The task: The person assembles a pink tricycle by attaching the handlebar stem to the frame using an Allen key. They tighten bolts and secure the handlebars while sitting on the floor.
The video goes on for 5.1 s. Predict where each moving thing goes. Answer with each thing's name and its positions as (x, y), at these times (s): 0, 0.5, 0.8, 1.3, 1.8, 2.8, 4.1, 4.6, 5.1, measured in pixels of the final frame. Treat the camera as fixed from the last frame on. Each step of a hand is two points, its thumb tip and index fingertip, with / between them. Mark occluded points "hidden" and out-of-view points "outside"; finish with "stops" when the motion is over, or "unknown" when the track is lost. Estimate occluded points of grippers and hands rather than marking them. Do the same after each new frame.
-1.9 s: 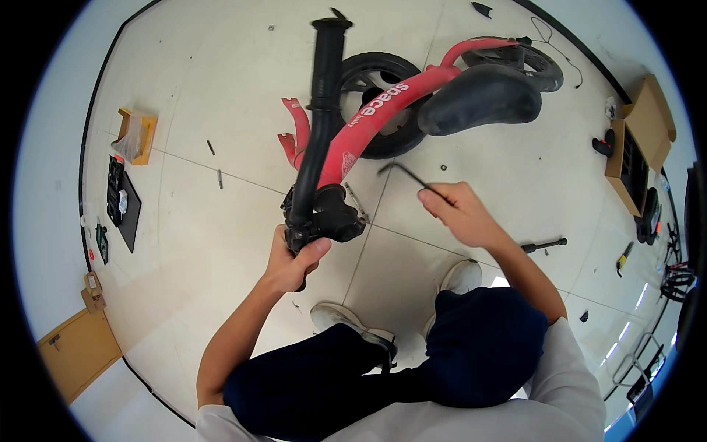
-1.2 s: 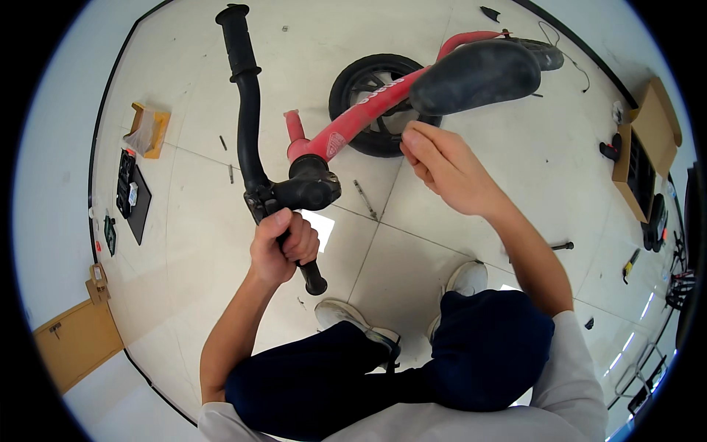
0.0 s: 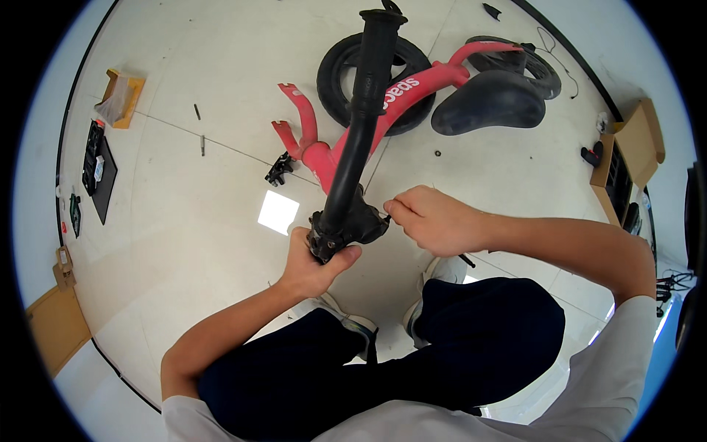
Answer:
pink balance bike with black handlebar and seat: (392, 99) (385, 97) (382, 93) (381, 83) (406, 132) (430, 99) (428, 99) (430, 98) (423, 90)
black Allen key: (431, 241) (386, 213) (373, 199) (420, 162) (443, 234) hidden (471, 244) (463, 232) (455, 220)
left hand: (358, 251)/(348, 251) (347, 250)/(344, 237) (335, 251)/(331, 237) (318, 243)/(324, 234) (385, 280)/(371, 277) (422, 236)/(417, 218) (424, 238)/(420, 218) (431, 243)/(422, 219) (480, 166)/(458, 174)
right hand: (388, 205)/(412, 230) (385, 209)/(401, 218) (374, 200)/(385, 202) (400, 137)/(413, 157) (450, 194)/(429, 207) (403, 157)/(398, 179) (451, 203)/(455, 222) (452, 201)/(457, 221) (445, 203)/(445, 217)

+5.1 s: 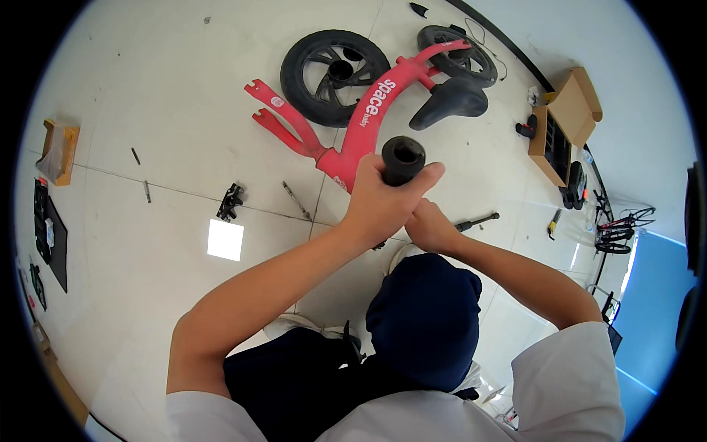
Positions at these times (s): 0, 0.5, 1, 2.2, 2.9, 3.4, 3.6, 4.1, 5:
pink balance bike with black handlebar and seat: (373, 107) (387, 105) (402, 105) (404, 112) (412, 113) (413, 112) (413, 112) (418, 111) (412, 111)
black Allen key: (414, 220) (404, 211) (411, 207) (415, 229) (415, 244) (415, 219) (410, 213) (404, 207) (410, 211)
left hand: (437, 173)/(416, 183) (403, 208)/(389, 221) (406, 209)/(386, 221) (403, 201)/(390, 215) (408, 180)/(389, 195) (403, 192)/(386, 210) (403, 197)/(386, 213) (397, 199)/(376, 213) (401, 209)/(379, 218)
right hand: (400, 206)/(402, 218) (400, 217)/(413, 226) (422, 211)/(423, 207) (407, 212)/(438, 241) (430, 229)/(427, 215) (411, 275)/(417, 255) (415, 215)/(422, 214) (404, 195)/(414, 202) (415, 212)/(417, 207)

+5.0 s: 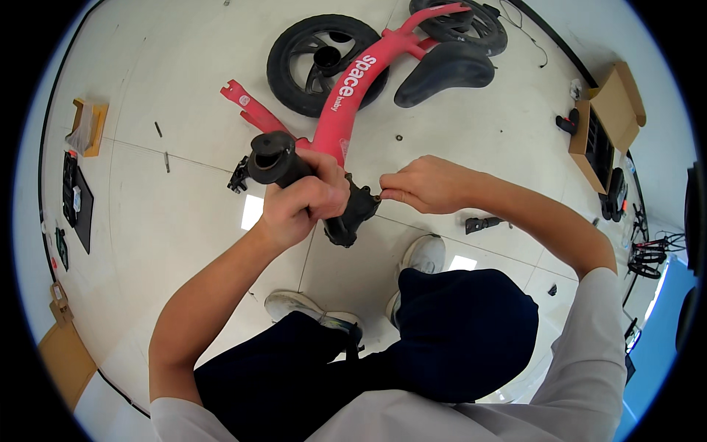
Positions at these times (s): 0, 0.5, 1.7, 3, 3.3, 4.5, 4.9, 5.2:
pink balance bike with black handlebar and seat: (350, 86) (342, 81) (345, 83) (349, 79) (349, 80) (364, 77) (362, 75) (366, 70)
black Allen key: (384, 198) (380, 204) (381, 203) (400, 175) (391, 183) (358, 160) (358, 171) (356, 172)
left hand: (329, 195)/(310, 203) (313, 223)/(305, 228) (332, 189)/(320, 200) (323, 216)/(308, 218) (335, 213)/(320, 217) (341, 203)/(323, 206) (349, 198)/(335, 202) (342, 220)/(331, 220)
right hand: (387, 199)/(395, 194) (390, 209)/(396, 198) (377, 209)/(395, 213) (407, 129)/(402, 140) (380, 136)/(398, 142) (365, 179)/(358, 162) (346, 152)/(348, 170) (353, 138)/(319, 177)

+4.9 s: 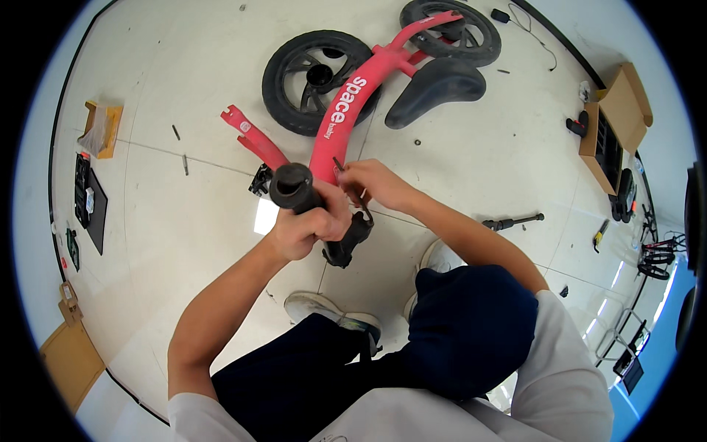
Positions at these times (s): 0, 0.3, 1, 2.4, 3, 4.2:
pink balance bike with black handlebar and seat: (344, 109) (345, 107) (335, 113) (341, 114) (340, 118) (332, 121)
black Allen key: (353, 190) (353, 190) (342, 194) (370, 151) (387, 193) (380, 214)
left hand: (333, 228)/(323, 230) (325, 251)/(318, 249) (311, 261)/(300, 253) (323, 244)/(316, 239) (327, 241)/(319, 239) (316, 256)/(309, 253)
right hand: (340, 174)/(344, 188) (348, 158)/(319, 194) (318, 170)/(313, 191) (361, 158)/(353, 146) (410, 183)/(403, 190) (380, 221)/(390, 216)

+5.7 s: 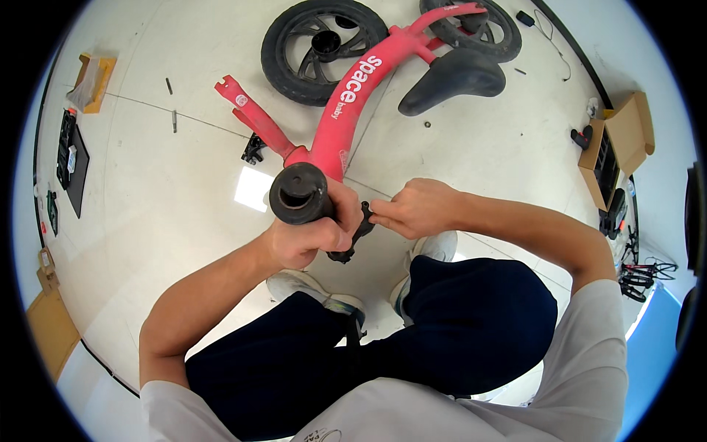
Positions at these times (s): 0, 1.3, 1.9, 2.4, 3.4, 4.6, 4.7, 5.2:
pink balance bike with black handlebar and seat: (351, 91) (344, 80) (362, 75) (363, 72) (386, 92) (298, 187) stops
black Allen key: (373, 213) (396, 173) (426, 169) (426, 169) (444, 181) (390, 175) (385, 178) (377, 194)
left hand: (338, 242)/(331, 239) (321, 232)/(313, 225) (350, 238)/(369, 215) (402, 22)/(451, 75) (442, 184)/(457, 163) (402, 186)/(399, 157) (397, 189)/(387, 162) (398, 200)/(365, 198)
right hand: (380, 222)/(392, 212) (416, 159)/(344, 161) (401, 163)/(355, 151) (380, 203)/(368, 154) (436, 209)/(428, 186) (428, 216)/(419, 228) (426, 217)/(417, 220) (419, 216)/(428, 216)

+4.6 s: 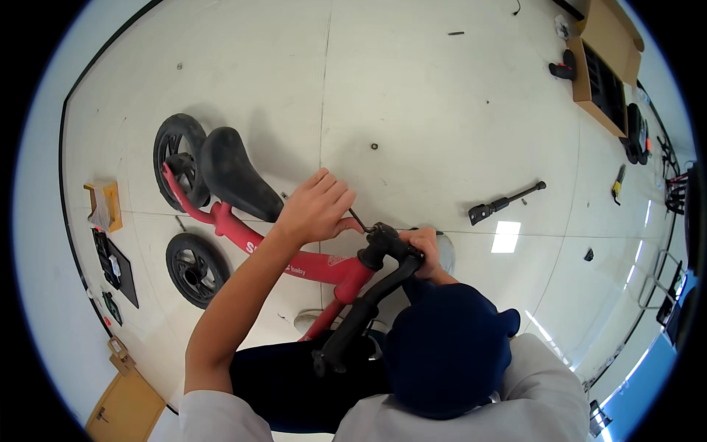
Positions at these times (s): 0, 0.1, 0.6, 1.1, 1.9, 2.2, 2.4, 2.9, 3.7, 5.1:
pink balance bike with black handlebar and seat: (274, 256) (274, 255) (271, 257) (268, 256) (268, 247) (266, 247) (266, 246) (266, 247) (256, 240) (230, 246)
black Allen key: (353, 215) (352, 220) (352, 237) (354, 247) (357, 263) (373, 263) (370, 259) (368, 259) (349, 247) hidden
left hand: (362, 226)/(346, 199) (360, 229)/(339, 208) (365, 239)/(337, 247) (365, 231)/(363, 269) (361, 241)/(369, 258) (367, 238)/(379, 254) (359, 229)/(367, 245) (357, 214)/(363, 228) (349, 209)/(355, 226) (328, 380)/(317, 361)
right hand: (410, 241)/(410, 253) (410, 243)/(406, 247) (402, 243)/(409, 242) (396, 243)/(399, 238) (396, 222)/(399, 241) (395, 222)/(399, 239) (395, 220)/(399, 240) (392, 234)/(390, 228) (388, 214)/(389, 240) (355, 254)/(342, 242)

